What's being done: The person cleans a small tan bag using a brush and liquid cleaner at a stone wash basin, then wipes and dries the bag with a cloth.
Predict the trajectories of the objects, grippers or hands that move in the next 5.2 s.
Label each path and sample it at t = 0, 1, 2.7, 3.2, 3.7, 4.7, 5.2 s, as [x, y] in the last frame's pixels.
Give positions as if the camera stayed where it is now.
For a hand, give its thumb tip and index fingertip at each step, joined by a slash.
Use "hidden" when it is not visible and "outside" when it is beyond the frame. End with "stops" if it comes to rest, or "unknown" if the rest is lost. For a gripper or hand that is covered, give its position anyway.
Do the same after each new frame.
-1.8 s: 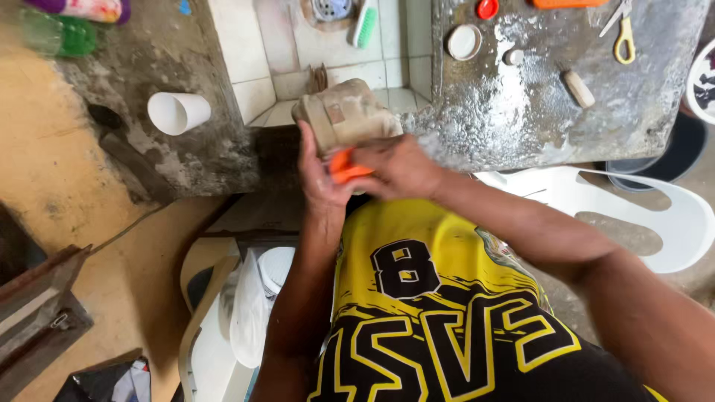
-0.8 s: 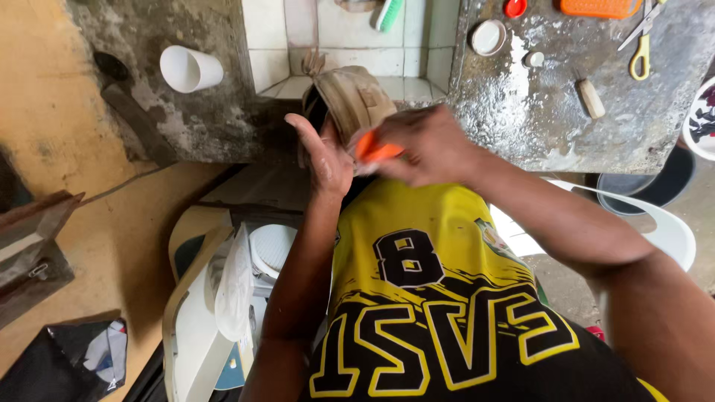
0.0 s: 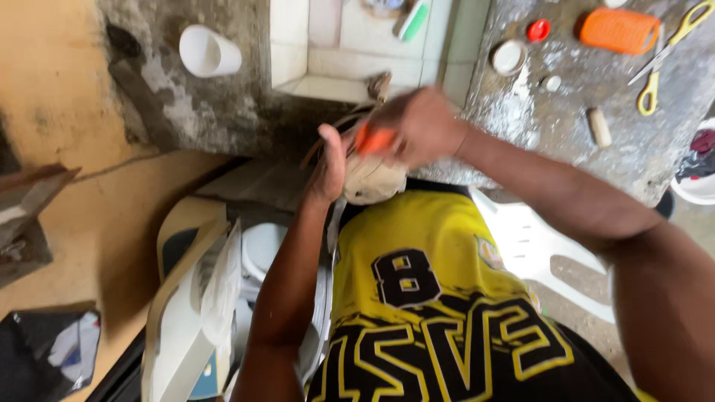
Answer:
small tan bag: [372, 162] [374, 156] [375, 138] [380, 140] [386, 138] [415, 136] [404, 151]
orange scrub brush: [374, 140] [388, 8] hidden [387, 78] [362, 167] [387, 154] [430, 106]
left hand: [317, 127]/[382, 121] [362, 134]/[365, 129] [351, 98]/[367, 106] [306, 93]/[372, 95] [326, 79]/[399, 101] [355, 90]/[403, 114] [350, 96]/[409, 115]
right hand: [366, 166]/[366, 150] [405, 13]/[402, 13] unknown

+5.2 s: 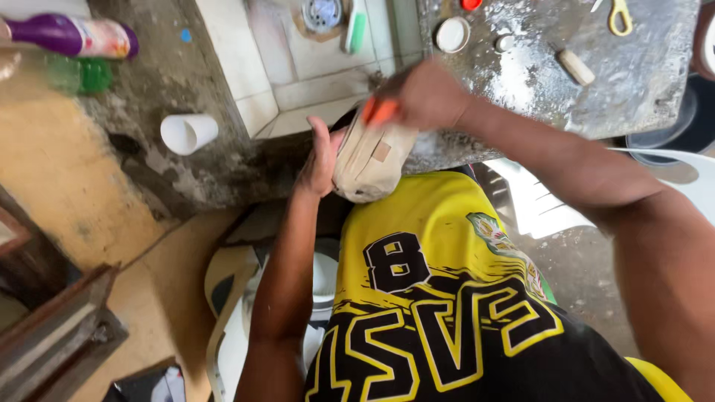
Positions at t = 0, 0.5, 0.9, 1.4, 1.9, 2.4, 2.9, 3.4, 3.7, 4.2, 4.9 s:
small tan bag: [374, 156] [377, 148] [387, 119] [378, 142] [377, 168] [367, 158] [369, 155] [373, 147] [372, 157] [363, 129] [343, 104]
orange scrub brush: [380, 111] [417, 56] [349, 174] [400, 81] [369, 119] [398, 129] [367, 111] [377, 131] [371, 137] [361, 143] [345, 153]
left hand: [306, 121]/[374, 121] [323, 114]/[371, 117] [353, 116]/[372, 122] [346, 125]/[362, 127] [380, 162]/[379, 137] [352, 142]/[364, 141] [335, 128]/[357, 129] [336, 125]/[357, 126] [337, 131]/[355, 133] [365, 155]/[352, 130] [360, 148]/[359, 103]
right hand: [375, 141]/[365, 128] [405, 74]/[421, 58] [361, 176]/[356, 153] [388, 108]/[387, 97] [378, 125]/[375, 115] [385, 140]/[385, 120] [367, 137]/[367, 118] [362, 154]/[364, 139] [364, 150]/[364, 125] [331, 11]/outside [363, 150]/[366, 132]

